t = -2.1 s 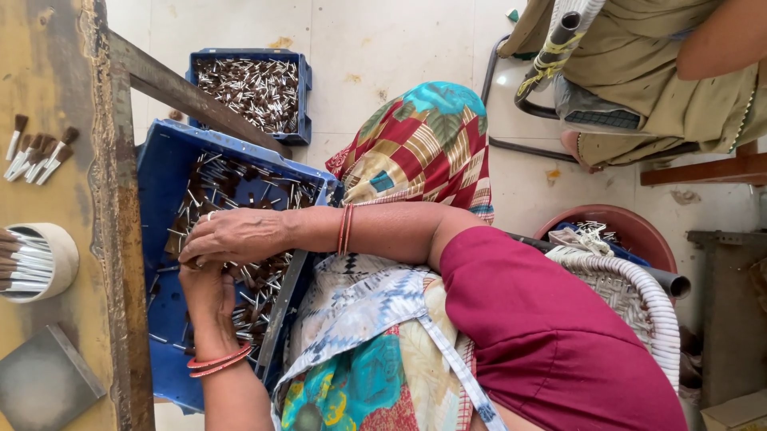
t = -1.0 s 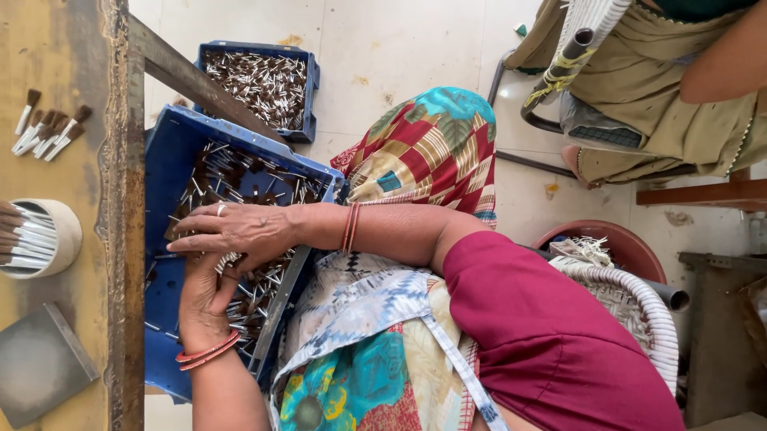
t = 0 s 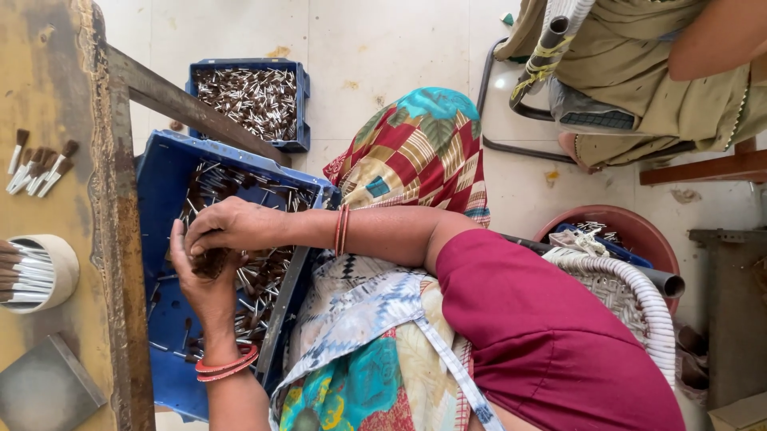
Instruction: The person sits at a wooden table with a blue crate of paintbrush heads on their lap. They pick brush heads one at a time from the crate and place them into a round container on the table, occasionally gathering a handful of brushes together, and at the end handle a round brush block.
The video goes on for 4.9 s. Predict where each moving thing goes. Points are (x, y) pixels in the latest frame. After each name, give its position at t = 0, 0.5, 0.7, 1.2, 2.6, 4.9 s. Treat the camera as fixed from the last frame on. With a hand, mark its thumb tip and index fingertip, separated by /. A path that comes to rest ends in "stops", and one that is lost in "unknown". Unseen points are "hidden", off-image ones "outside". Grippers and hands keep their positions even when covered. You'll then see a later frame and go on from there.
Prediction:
left hand: (241, 247)/(178, 223) (196, 246)/(199, 229) (188, 250)/(194, 232) (212, 251)/(203, 235) (254, 256)/(196, 220) (86, 318)/(78, 304)
right hand: (196, 255)/(189, 250) (204, 240)/(182, 234) (214, 287)/(184, 278) (217, 292)/(174, 273) (234, 271)/(203, 247) unknown

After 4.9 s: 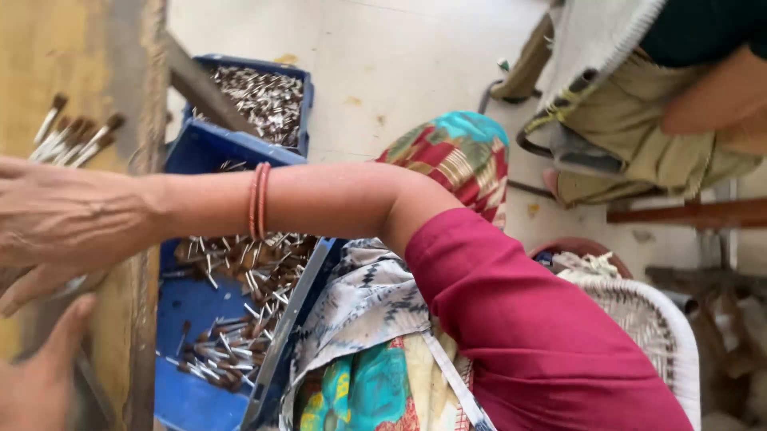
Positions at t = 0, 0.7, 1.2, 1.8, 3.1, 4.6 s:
blue plastic crate of brush heads: (234, 278) (243, 271) (241, 270) (229, 263) (208, 314) (208, 314)
bundle of brown-bristled brush heads: hidden hidden hidden hidden (224, 255) (194, 274)
left hand: (95, 319)/(82, 304) (268, 340)/(228, 293) (239, 278)/(179, 269) (250, 246)/(186, 234) (254, 267)/(247, 261) (212, 258)/(211, 250)

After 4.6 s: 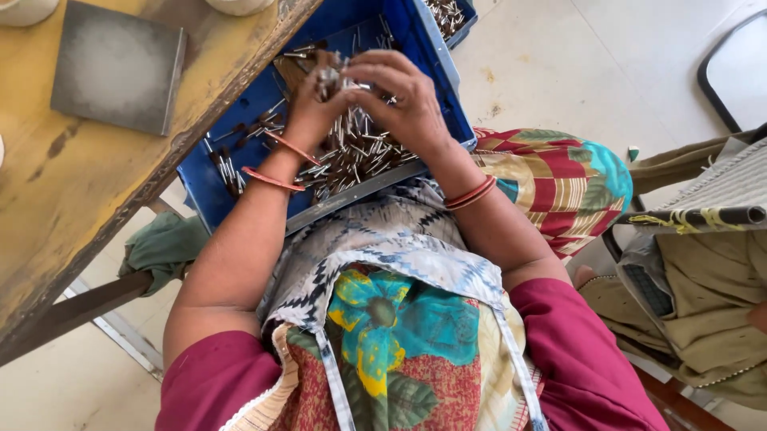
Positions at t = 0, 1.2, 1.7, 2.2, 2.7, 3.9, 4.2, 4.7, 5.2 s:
bundle of brown-bristled brush heads: (330, 79) (341, 85) (343, 97) (336, 99) (341, 100) (311, 84) (334, 80) (337, 91) (340, 105)
left hand: (343, 82)/(343, 75) (366, 99)/(362, 86) (369, 114)/(354, 91) (344, 93)/(352, 79) (359, 111)/(351, 94) (322, 71)/(332, 70) (331, 74)/(360, 80) (355, 95)/(354, 79) (368, 119)/(369, 82)
right hand: (347, 104)/(343, 78) (372, 74)/(366, 65) (355, 96)/(348, 69) (333, 137)/(329, 73) (347, 110)/(335, 88) (347, 132)/(327, 121) (337, 134)/(331, 107) (347, 115)/(340, 82) (339, 144)/(321, 76)

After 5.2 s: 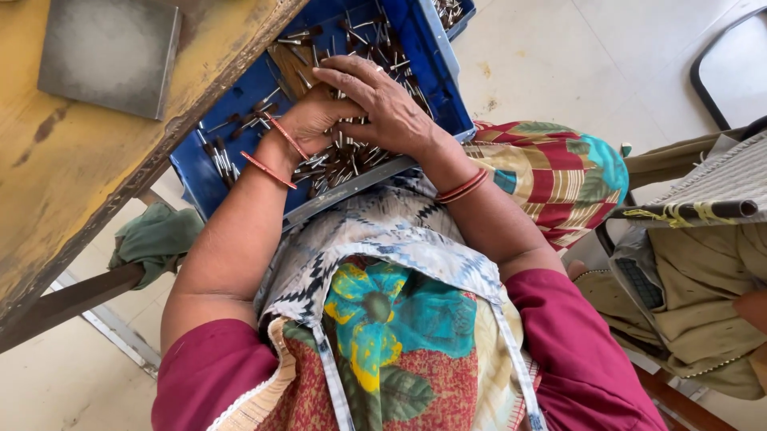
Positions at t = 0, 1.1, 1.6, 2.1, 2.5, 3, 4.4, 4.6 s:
bundle of brown-bristled brush heads: (339, 93) (348, 79) (346, 73) (336, 73) (323, 83) (311, 69) (350, 82) (360, 86)
left hand: (367, 108)/(369, 71) (368, 91)/(358, 66) (375, 93)/(367, 67) (359, 81)/(355, 63) (340, 70)/(341, 54) (320, 48)/(328, 48) (362, 100)/(349, 63) (381, 102)/(369, 39)
right hand: (337, 134)/(320, 63) (358, 73)/(357, 48) (363, 72)/(354, 51) (355, 101)/(346, 82) (335, 118)/(331, 63) (340, 126)/(318, 96) (344, 105)/(340, 61) (364, 67)/(362, 58)

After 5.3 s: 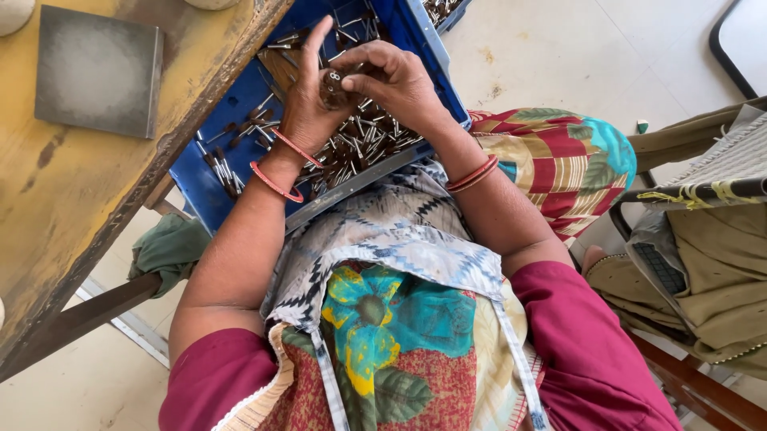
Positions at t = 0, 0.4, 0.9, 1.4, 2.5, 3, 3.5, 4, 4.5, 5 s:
bundle of brown-bristled brush heads: (337, 89) (326, 81) (328, 89) (342, 81) (351, 87) (328, 80) (328, 75) (311, 66) (308, 65) (319, 69)
left hand: (366, 98)/(326, 21) (349, 80)/(347, 59) (359, 106)/(353, 71) (368, 97)/(348, 38) (372, 106)/(348, 34) (355, 83)/(353, 60) (362, 91)/(349, 67) (335, 69)/(330, 56) (337, 68)/(331, 51) (360, 87)/(343, 42)
right hand: (347, 73)/(343, 62) (363, 58)/(360, 47) (333, 135)/(312, 67) (344, 71)/(340, 56) (352, 60)/(344, 52) (359, 57)/(356, 47) (347, 69)/(346, 51) (342, 71)/(341, 54) (337, 81)/(339, 67) (357, 56)/(359, 47)

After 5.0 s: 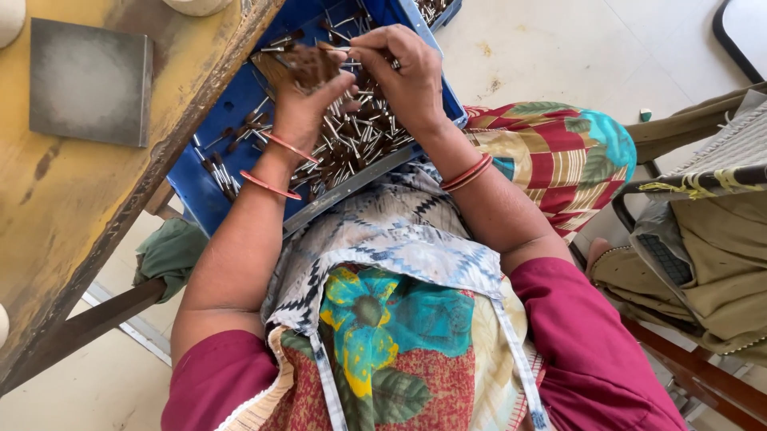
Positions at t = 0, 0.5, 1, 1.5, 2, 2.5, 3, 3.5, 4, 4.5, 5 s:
bundle of brown-bristled brush heads: (314, 71) (345, 90) (356, 103) (305, 69) (312, 77) (319, 86) (310, 68) (319, 91) (326, 89) (316, 72) (314, 60)
left hand: (355, 88)/(337, 43) (366, 99)/(338, 37) (376, 116)/(349, 38) (327, 71)/(324, 59) (331, 77)/(328, 64) (353, 97)/(339, 65) (333, 81)/(325, 65) (353, 110)/(340, 60) (359, 100)/(357, 65) (337, 76)/(311, 37) (289, 106)/(257, 43)
right hand: (352, 57)/(353, 48) (340, 71)/(341, 65) (348, 68)/(346, 63) (330, 94)/(327, 73) (335, 90)/(338, 75) (331, 129)/(306, 71) (337, 95)/(335, 83) (330, 133)/(305, 66) (334, 127)/(302, 67) (343, 76)/(338, 35) (284, 28)/(305, 33)

